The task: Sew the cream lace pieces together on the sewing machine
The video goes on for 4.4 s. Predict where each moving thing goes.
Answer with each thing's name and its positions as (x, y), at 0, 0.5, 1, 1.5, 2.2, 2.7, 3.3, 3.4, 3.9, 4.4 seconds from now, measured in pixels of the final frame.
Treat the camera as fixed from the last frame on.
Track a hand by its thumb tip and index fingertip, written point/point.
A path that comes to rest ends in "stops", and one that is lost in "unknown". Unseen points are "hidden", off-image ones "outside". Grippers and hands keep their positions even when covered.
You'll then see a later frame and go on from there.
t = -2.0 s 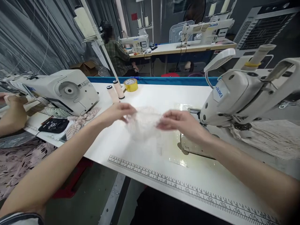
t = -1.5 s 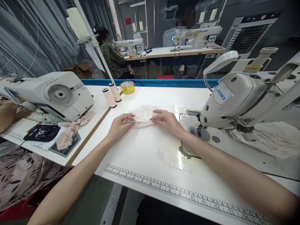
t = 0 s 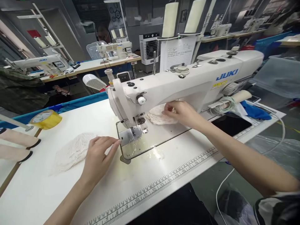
cream lace piece: (162, 114) (141, 179) (139, 166) (144, 165) (143, 164) (144, 165) (143, 171) (143, 172) (147, 158) (145, 155)
left hand: (120, 143)/(122, 143) (138, 155)/(133, 156) (135, 152)/(129, 146) (128, 150)/(129, 153) (126, 150)/(129, 153) (129, 151)/(131, 153) (132, 155)/(139, 151) (135, 157)/(138, 158) (136, 150)/(135, 141) (137, 148)/(139, 140)
right hand: (164, 113)/(166, 116) (131, 177)/(131, 177) (140, 150)/(140, 150) (139, 148)/(136, 147) (139, 147)/(136, 147) (138, 147)/(134, 148) (147, 161)/(145, 167) (146, 160)/(145, 166) (137, 139)/(138, 142) (141, 140)/(139, 138)

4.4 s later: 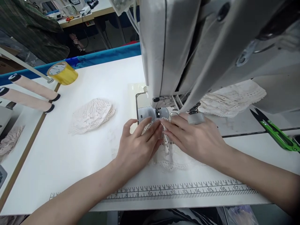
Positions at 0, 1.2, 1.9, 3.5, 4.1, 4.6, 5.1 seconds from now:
cream lace piece: (168, 147) (167, 137) (163, 128) (163, 127) (160, 117) (161, 118) (159, 120)
left hand: (160, 138)/(165, 128) (163, 135)/(161, 120) (155, 143)/(153, 144) (154, 139)/(164, 131) (153, 125)/(160, 121) (155, 124)/(158, 127) (158, 142)/(163, 129)
right hand: (168, 129)/(165, 124) (168, 123)/(166, 117) (176, 136)/(178, 141) (175, 128)/(167, 134) unknown

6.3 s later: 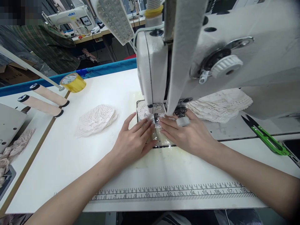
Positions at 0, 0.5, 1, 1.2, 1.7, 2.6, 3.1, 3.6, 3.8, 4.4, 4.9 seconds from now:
cream lace piece: (151, 116) (148, 112) (147, 112) (154, 134) (162, 138) (162, 135) (157, 128) (158, 132) (158, 130) (155, 126) (154, 121)
left hand: (156, 139)/(157, 126) (156, 136)/(157, 123) (154, 133)/(152, 118) (148, 130)/(152, 125) (157, 140)/(160, 128) (159, 139)/(160, 125) (155, 142)/(156, 137) (153, 142)/(159, 134) (153, 139)/(158, 131) (153, 139)/(160, 131) (153, 134)/(158, 127)

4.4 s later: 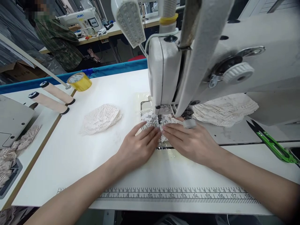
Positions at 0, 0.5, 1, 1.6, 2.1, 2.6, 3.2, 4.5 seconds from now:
cream lace piece: (159, 126) (158, 122) (158, 121) (152, 111) (151, 107) (153, 134) (160, 149) (169, 164)
left hand: (157, 140)/(163, 132) (157, 135)/(162, 128) (159, 140)/(161, 130) (159, 132)/(160, 121) (157, 129)/(157, 117) (167, 159)/(162, 154) (151, 131)/(151, 133) (156, 140)/(159, 143)
right hand: (172, 133)/(163, 132) (174, 130)/(163, 128) (173, 132)/(165, 129) (176, 128)/(163, 123) (175, 128)/(166, 124) (167, 145)/(161, 149) (173, 146)/(177, 152) (171, 141)/(162, 140)

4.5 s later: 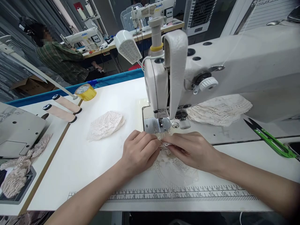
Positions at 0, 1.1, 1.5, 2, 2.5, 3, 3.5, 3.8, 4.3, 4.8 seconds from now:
cream lace piece: (171, 164) (177, 156) (178, 155) (178, 152) (177, 151) (177, 149) (176, 146) (174, 139) (168, 128) (166, 130)
left hand: (157, 142)/(160, 145) (162, 145)/(167, 141) (167, 150)/(169, 140) (165, 146)/(168, 135) (164, 145)/(166, 135) (166, 143)/(166, 133) (166, 143)/(166, 132) (164, 142)/(165, 130) (163, 133)/(164, 131) (159, 132)/(163, 133)
right hand: (171, 142)/(163, 141) (166, 133)/(164, 133) (169, 133)/(163, 126) (174, 130)/(173, 128) (169, 132)/(169, 128) (169, 131)/(169, 126) (169, 129)/(168, 122) (168, 138)/(168, 130) (174, 130)/(169, 131) (171, 133)/(168, 133)

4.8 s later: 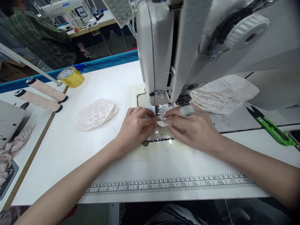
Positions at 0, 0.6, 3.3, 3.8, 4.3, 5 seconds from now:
cream lace piece: (163, 119) (163, 119) (162, 126) (140, 112) (140, 112) (136, 115)
left hand: (155, 122)/(160, 122) (157, 134)/(160, 126) (155, 129)/(147, 129) (148, 126)/(156, 116) (159, 133)/(160, 121) (164, 137)/(161, 122)
right hand: (169, 122)/(165, 122) (170, 125)/(164, 125) (187, 111)/(177, 117) (177, 124)/(164, 127) (179, 121)/(164, 124) (178, 122)/(164, 121)

